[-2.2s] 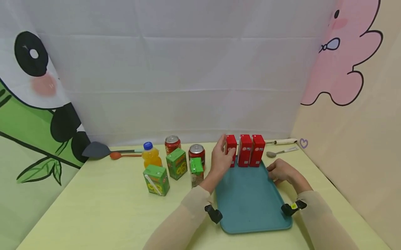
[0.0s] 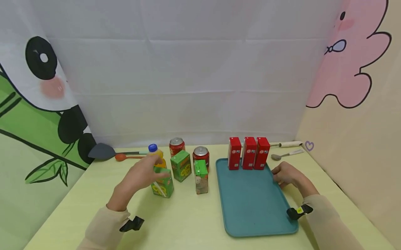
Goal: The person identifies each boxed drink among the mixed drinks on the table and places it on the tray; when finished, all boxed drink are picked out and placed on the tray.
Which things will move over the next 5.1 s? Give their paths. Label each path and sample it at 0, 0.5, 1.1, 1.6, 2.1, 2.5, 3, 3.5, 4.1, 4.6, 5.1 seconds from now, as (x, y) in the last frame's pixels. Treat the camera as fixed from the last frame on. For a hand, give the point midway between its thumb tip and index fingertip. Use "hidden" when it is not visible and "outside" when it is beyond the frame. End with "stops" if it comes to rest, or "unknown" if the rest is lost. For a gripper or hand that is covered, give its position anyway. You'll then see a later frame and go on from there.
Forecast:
green drink carton: (163, 183) (163, 183) (169, 184) (169, 181) (170, 181) (170, 181) (170, 184) (170, 184) (169, 184) (175, 180) (202, 184)
left hand: (161, 169) (160, 171) (165, 177) (166, 174) (165, 177) (165, 178) (165, 181) (167, 182) (166, 183) (171, 178) (200, 181)

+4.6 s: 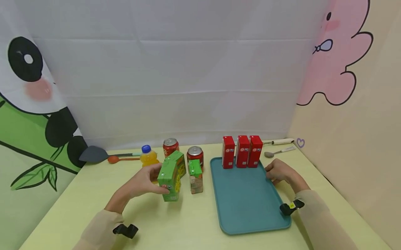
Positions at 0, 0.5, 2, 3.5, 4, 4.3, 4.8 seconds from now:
green drink carton: (169, 181) (199, 182) (258, 170) (261, 167) stops
left hand: (166, 179) (195, 181) (252, 167) (253, 168) (253, 172) (251, 173) (247, 175)

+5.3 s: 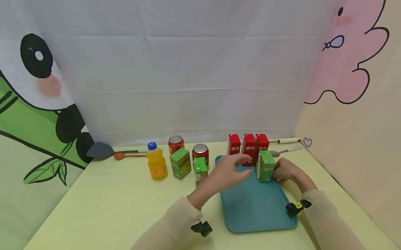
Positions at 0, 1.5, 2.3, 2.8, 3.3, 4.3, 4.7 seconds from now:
left hand: (245, 165) (195, 161) (195, 168) (194, 171) (195, 173) stops

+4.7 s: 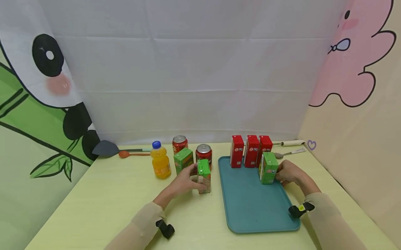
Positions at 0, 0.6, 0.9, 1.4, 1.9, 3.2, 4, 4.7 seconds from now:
green and brown drink carton: (204, 176) (204, 176) (204, 176) (204, 176) (204, 176) (229, 172) (250, 173) (253, 171)
left hand: (199, 175) (199, 175) (199, 175) (200, 176) (201, 177) (223, 170) (242, 171) (246, 169)

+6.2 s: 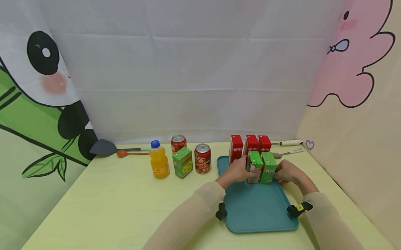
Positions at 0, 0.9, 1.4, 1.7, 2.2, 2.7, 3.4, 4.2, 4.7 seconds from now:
green drink carton: (183, 162) (183, 162) (183, 162) (183, 162) (183, 162) (183, 162) (183, 163) (184, 171) (192, 176)
left hand: (247, 167) (244, 171) (233, 168) (226, 163) (200, 153) (187, 150) (182, 155) (183, 165) (190, 171)

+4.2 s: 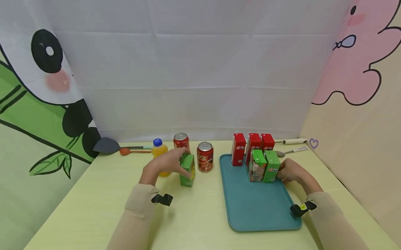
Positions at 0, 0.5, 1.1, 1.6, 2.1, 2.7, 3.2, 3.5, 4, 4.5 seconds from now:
green drink carton: (187, 170) (196, 175) (206, 177) (206, 177) (206, 177) (206, 177) (206, 178) (206, 178) (206, 178) (212, 176)
left hand: (186, 164) (193, 169) (202, 170) (200, 172) (200, 178) (200, 178) (201, 176) (201, 177) (203, 178) (208, 178)

